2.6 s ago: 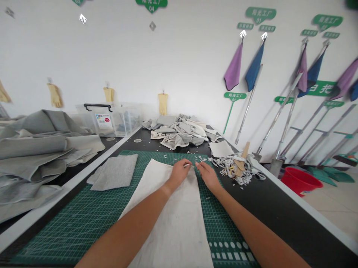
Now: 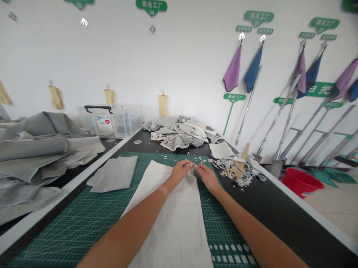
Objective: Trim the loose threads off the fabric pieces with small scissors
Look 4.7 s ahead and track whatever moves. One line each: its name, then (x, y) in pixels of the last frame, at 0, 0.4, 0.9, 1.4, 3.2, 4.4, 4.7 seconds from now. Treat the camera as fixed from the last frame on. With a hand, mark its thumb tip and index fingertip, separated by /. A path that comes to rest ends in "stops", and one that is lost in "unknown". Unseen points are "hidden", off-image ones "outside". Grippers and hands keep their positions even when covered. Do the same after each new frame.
small blue thread scissors: (196, 167) (196, 167) (196, 167) (196, 167) (197, 167) (205, 165) (207, 165)
left hand: (192, 165)/(194, 166) (192, 166)/(194, 166) (192, 166)/(194, 166) (192, 164)/(194, 165) (193, 166)/(195, 167) (175, 168)/(178, 168) (159, 166)/(161, 166)
right hand: (197, 166)/(198, 173) (196, 166)/(199, 174) (197, 167)/(200, 174) (197, 166)/(200, 174) (196, 167)/(195, 168) (205, 167)/(205, 173) (206, 167)/(206, 172)

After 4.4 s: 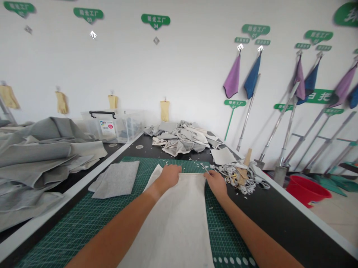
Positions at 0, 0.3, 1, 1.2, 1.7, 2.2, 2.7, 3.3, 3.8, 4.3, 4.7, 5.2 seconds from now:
white fabric piece: (177, 222) (173, 222) (173, 219) (174, 219) (175, 219) (173, 219) (168, 220) (168, 222) (168, 220) (169, 221) stops
small blue thread scissors: (208, 171) (209, 172) (210, 171) (211, 170) (212, 170) (201, 169) (171, 173) (171, 176) (172, 173) (173, 174) (173, 174) (176, 173)
left hand: (176, 174)/(180, 174) (160, 172)/(162, 172) (157, 164)/(158, 168) (156, 163)/(157, 166) (154, 163)/(156, 164) (158, 165)/(160, 167) (165, 171)/(165, 172) (167, 173)/(167, 174) stops
right hand: (207, 174)/(208, 180) (208, 173)/(208, 179) (208, 173)/(209, 178) (209, 173)/(210, 179) (208, 173)/(209, 179) (199, 170)/(199, 170) (167, 172)/(168, 172) (169, 175)/(168, 175) (171, 174)/(170, 175) (173, 174)/(171, 173) (172, 173)/(171, 173) (172, 171)/(171, 174)

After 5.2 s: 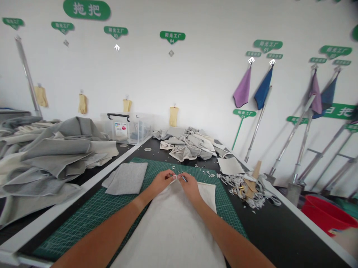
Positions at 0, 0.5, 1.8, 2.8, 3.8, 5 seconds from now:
white fabric piece: (175, 227) (173, 229) (173, 230) (172, 231) (173, 230) (181, 211)

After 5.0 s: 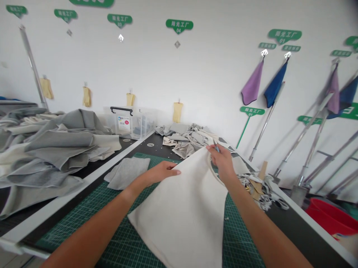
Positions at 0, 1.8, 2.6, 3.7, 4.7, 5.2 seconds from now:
white fabric piece: (185, 212) (221, 174) (208, 221) (131, 134) (67, 150) (47, 155)
small blue thread scissors: hidden hidden (242, 157) (239, 172) (230, 177) (221, 182)
left hand: (181, 172)/(180, 176) (156, 140)/(157, 134) (204, 177)/(206, 164) (108, 113)/(104, 117) unknown

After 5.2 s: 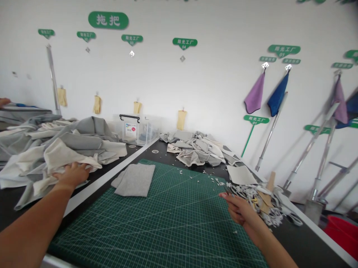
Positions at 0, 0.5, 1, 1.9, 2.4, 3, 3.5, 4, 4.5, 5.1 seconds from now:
white fabric piece: (64, 159) (62, 168) stops
gray fabric piece: (135, 180) (135, 180) (153, 189) (189, 208) (189, 209) (190, 210) (186, 214) (187, 215) (186, 214) (184, 217)
small blue thread scissors: (228, 191) (224, 192) (222, 193) (216, 203) (217, 202) (217, 203) (216, 204) (217, 203) (217, 203) (194, 192)
left hand: (94, 168)/(91, 168) (113, 169)/(110, 168) unknown
right hand: (223, 194)/(221, 197) (218, 193)/(216, 196) (217, 195)/(215, 198) (213, 202)/(210, 202) (215, 201)/(213, 199) (214, 203)/(212, 200) (214, 203)/(211, 201) (214, 203)/(212, 201) (215, 202)/(213, 201) (190, 194)/(190, 197)

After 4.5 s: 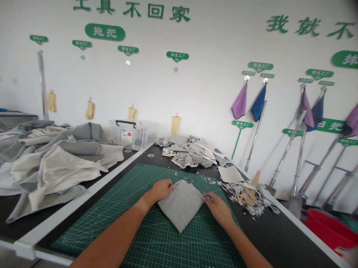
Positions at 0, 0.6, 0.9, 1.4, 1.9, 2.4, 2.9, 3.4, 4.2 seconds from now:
gray fabric piece: (181, 205) (180, 207) (186, 211) (188, 209) (185, 195) (189, 197) (189, 200) (194, 191) (223, 182)
small blue thread scissors: (209, 198) (188, 190) (191, 190) (197, 187) (203, 185) (208, 184) (193, 192) (213, 174) (262, 135)
left hand: (174, 186)/(172, 188) (177, 186)/(176, 186) (182, 190)/(182, 189) (178, 189)/(181, 188) (161, 177)/(162, 176) (173, 186)/(178, 191) (182, 188)/(185, 187) (177, 177)/(178, 176) (173, 167)/(172, 168)
right hand: (206, 198)/(205, 197) (185, 191)/(184, 194) (187, 187)/(187, 194) (195, 187)/(196, 195) unknown

